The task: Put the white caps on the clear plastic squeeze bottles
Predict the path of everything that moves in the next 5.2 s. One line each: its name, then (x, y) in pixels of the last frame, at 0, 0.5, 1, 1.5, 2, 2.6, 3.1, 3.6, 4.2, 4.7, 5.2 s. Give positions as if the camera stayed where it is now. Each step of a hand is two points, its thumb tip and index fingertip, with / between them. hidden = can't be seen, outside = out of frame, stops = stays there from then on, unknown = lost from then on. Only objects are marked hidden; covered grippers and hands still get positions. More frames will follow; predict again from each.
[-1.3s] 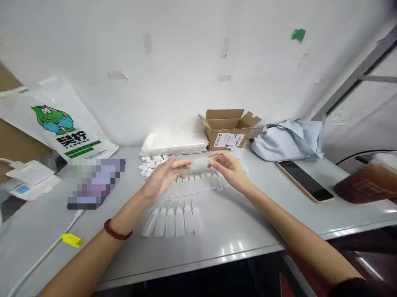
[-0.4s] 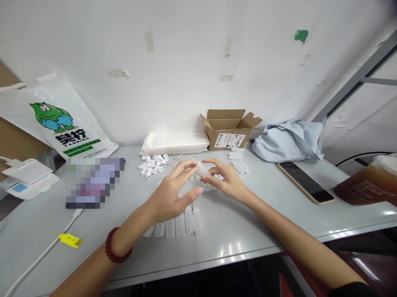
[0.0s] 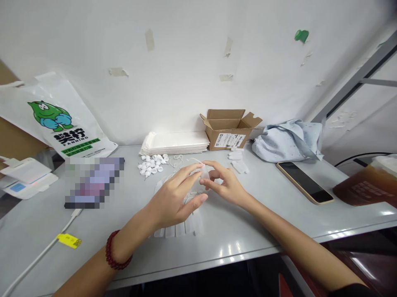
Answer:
clear plastic squeeze bottle: (204, 176) (205, 176) (203, 184) (202, 183) (203, 179) (205, 187) (210, 220) (206, 222) stops
white cap with thin tether: (202, 167) (201, 168) (197, 178) (196, 177) (199, 173) (203, 177) (208, 208) hidden hidden (202, 208) (202, 208)
left hand: (203, 195)/(206, 175) (196, 181)/(201, 170) (200, 179)/(198, 180) (198, 178)/(199, 180) (194, 179)/(198, 174) (203, 195)/(210, 180) (213, 236)/(214, 218) (207, 231)/(204, 219) (206, 236)/(203, 217) (203, 198)/(199, 195) (178, 170)/(179, 173)
right hand: (201, 181)/(199, 164) (201, 182)/(203, 169) (198, 189)/(198, 176) (196, 195)/(197, 173) (201, 182)/(200, 173) (200, 185)/(206, 181) (216, 220)/(220, 218) (213, 227)/(219, 225) (211, 233)/(220, 229) (214, 213)/(221, 212) (239, 161)/(238, 161)

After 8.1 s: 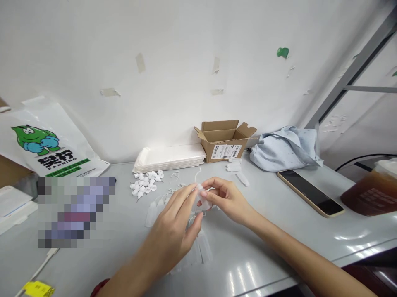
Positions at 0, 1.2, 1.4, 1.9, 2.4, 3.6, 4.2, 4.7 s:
clear plastic squeeze bottle: (202, 200) (217, 253) (216, 253) (215, 249) (213, 245) stops
white cap with thin tether: (200, 188) hidden hidden hidden (208, 229) stops
clear plastic squeeze bottle: (243, 178) (243, 178) (243, 178) (243, 178) hidden (239, 173) (205, 186) (199, 193)
left hand: (197, 213)/(204, 189) (219, 261)/(218, 248) (218, 260)/(217, 247) (218, 261)/(212, 240) (186, 196)/(190, 194) (181, 189)/(184, 178) (190, 192)/(188, 191) (188, 190)/(189, 187)
right hand: (202, 192)/(199, 191) (220, 244)/(228, 246) (218, 242)/(228, 246) (218, 242)/(228, 244) (223, 193)/(232, 201) (239, 174)/(238, 168) (206, 190)/(208, 183) (204, 194)/(206, 190)

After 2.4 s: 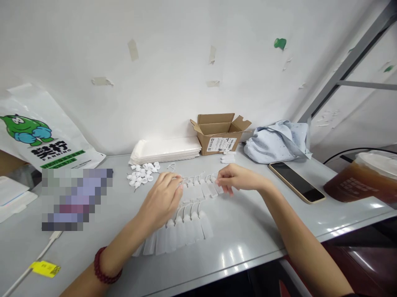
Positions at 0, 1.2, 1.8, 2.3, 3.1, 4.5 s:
clear plastic squeeze bottle: hidden (233, 165) (199, 175) (193, 181) stops
left hand: (181, 186)/(185, 184) (176, 180)/(180, 169) (185, 182)/(183, 181) (183, 180)/(184, 177) (187, 183)/(188, 181) (187, 183)/(189, 184)
right hand: (217, 183)/(225, 190) (233, 166)/(232, 160) (200, 179)/(202, 173) (198, 183)/(200, 180) (198, 183)/(199, 179) (195, 185)/(191, 182)

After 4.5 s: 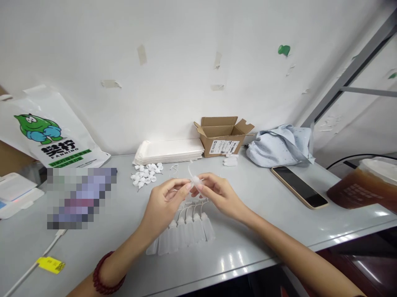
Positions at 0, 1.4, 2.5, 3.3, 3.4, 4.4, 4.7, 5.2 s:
clear plastic squeeze bottle: (198, 185) (219, 232) (215, 226) stops
white cap with thin tether: (193, 179) hidden hidden (210, 214) stops
clear plastic squeeze bottle: (230, 163) (230, 163) (230, 163) (230, 163) (230, 164) (196, 186) (196, 190) (196, 191)
left hand: (191, 185)/(193, 185) (222, 242)/(221, 221) (207, 212)/(206, 201) (181, 189)/(192, 174) (180, 186)/(189, 170) (185, 184)/(190, 183) (186, 188)/(188, 182) (189, 192)/(197, 190)
right hand: (198, 187)/(194, 183) (216, 224)/(227, 230) (215, 214)/(227, 218) (232, 166)/(227, 160) (232, 166)/(227, 161) (199, 189)/(196, 183) (196, 194)/(192, 189) (196, 193)/(193, 188)

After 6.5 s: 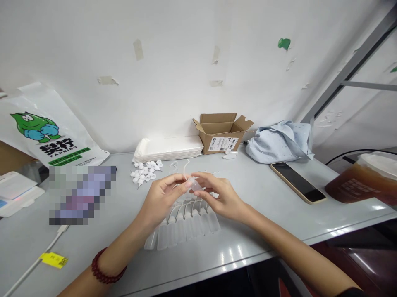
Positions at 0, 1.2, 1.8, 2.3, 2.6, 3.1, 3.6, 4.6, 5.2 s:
clear plastic squeeze bottle: (196, 186) (220, 215) (224, 221) (220, 220) stops
white cap with thin tether: (190, 179) (218, 200) hidden hidden hidden hidden hidden hidden hidden
left hand: (192, 182)/(195, 180) (225, 226)/(224, 205) (227, 232)/(226, 215) (171, 131)/(173, 130) (171, 132)/(168, 128) (187, 139)/(190, 138) (186, 140)/(186, 137) stops
right hand: (196, 193)/(190, 177) (222, 206)/(224, 209) (226, 218)/(230, 220) (172, 210)/(170, 199) (153, 216)/(150, 216) (159, 205)/(154, 211) (152, 212)/(152, 211) (154, 218)/(151, 216) (156, 214)/(147, 218)

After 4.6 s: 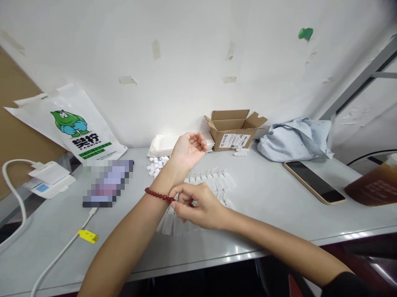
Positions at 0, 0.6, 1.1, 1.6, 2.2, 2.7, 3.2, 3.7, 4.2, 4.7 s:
clear plastic squeeze bottle: (240, 153) (240, 153) (240, 153) (240, 153) (238, 157) (221, 156) (211, 168) stops
white cap with thin tether: hidden hidden hidden hidden (187, 146) (187, 157) (198, 167) (202, 167) stops
left hand: (198, 136)/(197, 131) (197, 136)/(197, 132) (183, 158)/(184, 159) (184, 159)/(186, 161) (188, 146)/(189, 148) (185, 156)/(185, 156) (202, 161)/(199, 159) (204, 162)/(201, 161) (205, 162)/(204, 162) (205, 162)/(205, 163)
right hand: (173, 206)/(170, 204) (176, 202)/(167, 205) (242, 152)/(237, 150) (248, 157)/(243, 152) (240, 160)/(239, 157) (223, 160)/(220, 155) (214, 173)/(209, 166) (217, 170)/(212, 164) stops

